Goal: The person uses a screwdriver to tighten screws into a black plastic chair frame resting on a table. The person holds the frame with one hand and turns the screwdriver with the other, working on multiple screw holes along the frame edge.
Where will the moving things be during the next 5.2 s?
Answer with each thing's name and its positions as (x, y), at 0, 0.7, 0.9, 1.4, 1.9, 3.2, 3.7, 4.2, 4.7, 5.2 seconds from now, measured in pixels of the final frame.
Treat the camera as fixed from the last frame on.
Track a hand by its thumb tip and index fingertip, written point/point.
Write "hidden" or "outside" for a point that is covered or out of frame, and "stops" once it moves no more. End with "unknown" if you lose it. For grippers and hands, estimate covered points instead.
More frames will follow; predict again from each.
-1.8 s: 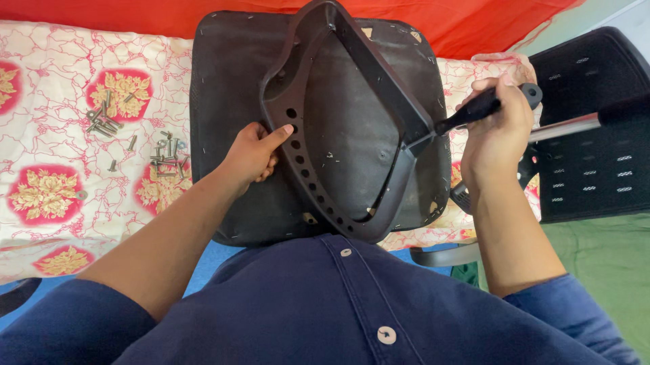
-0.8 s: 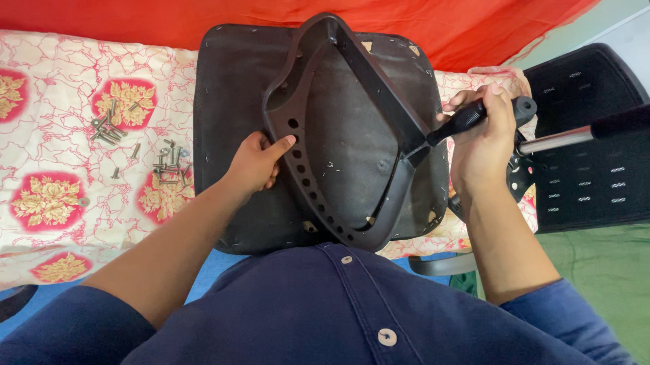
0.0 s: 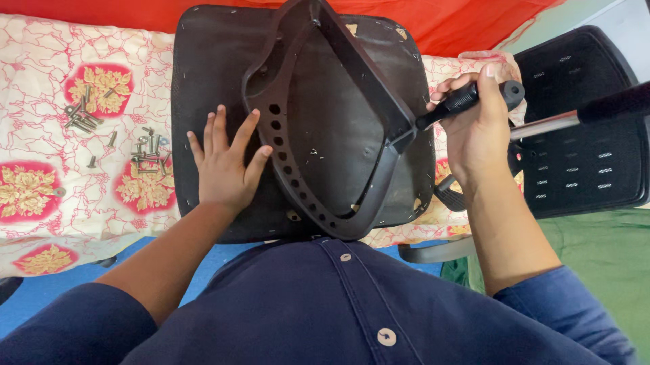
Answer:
black-handled screwdriver: (443, 109) (437, 119) (432, 119) (433, 121) (434, 120) (434, 117) (433, 118) (431, 117) (425, 119) (434, 118)
left hand: (269, 149)/(254, 114) (240, 145)/(236, 117) (243, 146)/(234, 119) (242, 143)/(233, 119) (259, 148)/(233, 121) stops
right hand: (494, 71)/(463, 89) (501, 65)/(471, 86) (487, 64)/(460, 83) (483, 66)/(456, 93) (476, 66)/(464, 85) (491, 55)/(453, 70) (492, 50)/(453, 61) (475, 54)/(454, 83) (478, 47)/(444, 89) (502, 49)/(455, 86)

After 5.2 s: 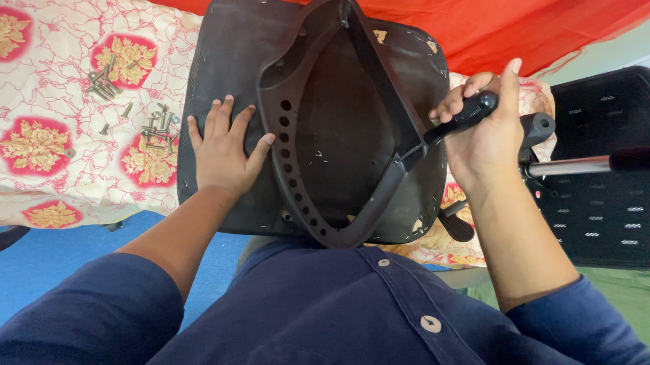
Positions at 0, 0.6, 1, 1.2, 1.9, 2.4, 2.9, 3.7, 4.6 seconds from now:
black-handled screwdriver: (448, 126) (412, 124) (373, 123) (370, 117) (373, 129) (381, 136) (376, 142) (389, 138) (396, 138)
left hand: (272, 138)/(250, 108) (274, 137)/(249, 108) (273, 137)/(250, 109) (274, 137)/(250, 109) (274, 137)/(249, 108) (274, 137)/(250, 109) (275, 137)/(250, 108) (274, 135)/(251, 108) (331, 169)/(332, 142)
right hand: (525, 63)/(473, 96) (454, 79)/(445, 90) (402, 84)/(400, 87) (399, 75)/(398, 79) (378, 123)/(380, 113) (391, 133)/(387, 127) (390, 137)/(385, 131) (423, 124)/(411, 125) (433, 128)/(418, 131)

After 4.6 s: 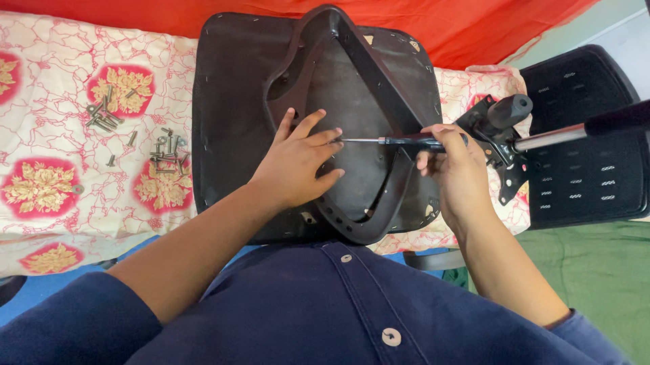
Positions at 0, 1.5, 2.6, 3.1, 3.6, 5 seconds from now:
black-handled screwdriver: (404, 141) (437, 166) (426, 161) (424, 160) (439, 170) (436, 170)
left hand: (339, 176)/(339, 148) (336, 180)/(322, 172) stops
right hand: (441, 130)/(426, 132) (459, 153)/(449, 153) (431, 140)/(447, 155) (429, 141)/(427, 144) (484, 131)/(463, 158) (504, 122)/(458, 149)

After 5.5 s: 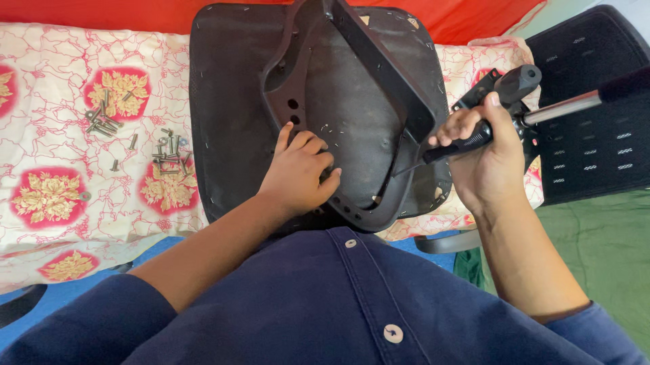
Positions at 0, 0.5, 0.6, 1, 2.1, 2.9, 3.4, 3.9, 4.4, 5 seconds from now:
black-handled screwdriver: (445, 151) (448, 151) (445, 152) (444, 150) (437, 152) (443, 148) (447, 149) (446, 149) (440, 143) (432, 139)
right hand: (499, 95)/(471, 138) (501, 94)/(474, 138) (498, 95)/(472, 137) (497, 91)/(469, 135) (493, 92)/(454, 134) (492, 97)/(469, 121) (493, 104)/(478, 122) (491, 102)/(474, 122) (496, 80)/(471, 110) (475, 84)/(453, 104)

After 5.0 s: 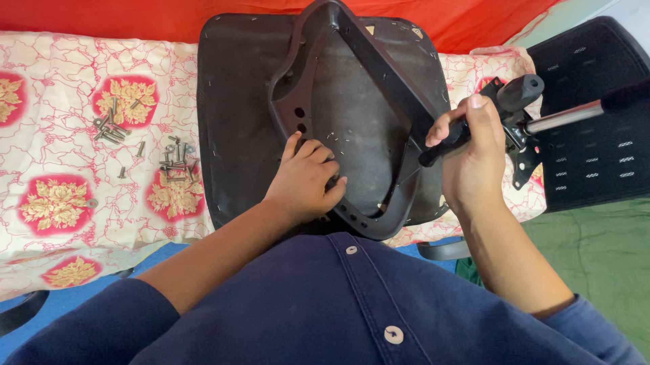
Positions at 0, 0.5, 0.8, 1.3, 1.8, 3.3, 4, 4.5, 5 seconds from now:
black-handled screwdriver: (438, 150) (444, 168) (438, 160) (437, 160) (433, 162) (442, 181) (442, 185) (442, 179) (458, 181)
left hand: (343, 182)/(332, 177) (343, 182)/(331, 174) (342, 181)/(331, 175) (341, 182)/(331, 175) (342, 186)/(331, 175) (335, 188)/(329, 182) (331, 186)/(333, 183) (334, 189)/(334, 186) (349, 205)/(333, 190)
right hand: (481, 97)/(459, 116) (484, 126)/(470, 147) (491, 113)/(461, 132) (466, 122)/(454, 129) (463, 127)/(434, 130) (471, 145)/(460, 154) (466, 142)/(441, 151) (479, 141)/(457, 152) (506, 146)/(476, 165)

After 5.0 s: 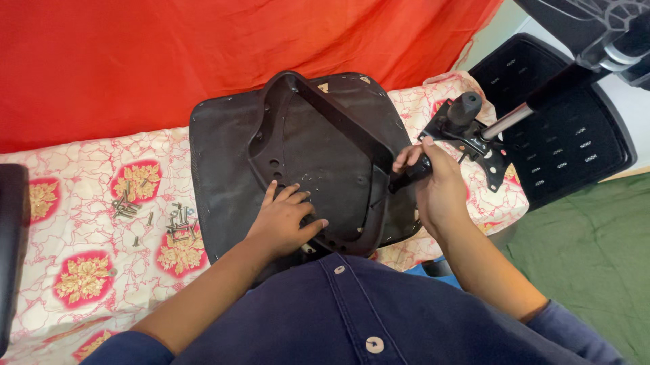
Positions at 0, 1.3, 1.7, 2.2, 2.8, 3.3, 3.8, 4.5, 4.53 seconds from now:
black-handled screwdriver: (404, 178) (390, 184) (386, 179) (386, 179) (386, 177) (392, 171) stops
left hand: (325, 225)/(312, 216) (324, 224)/(313, 212) (320, 220)/(308, 213) (310, 203)/(304, 206) (314, 209)/(306, 204) stops
right hand: (431, 139)/(415, 161) (422, 126)/(399, 172) (397, 141)/(391, 147) (395, 134)/(389, 150) (406, 123)/(394, 145) (407, 124)/(400, 151) (409, 124)/(398, 148) (403, 136)/(399, 149) (403, 137)/(398, 151)

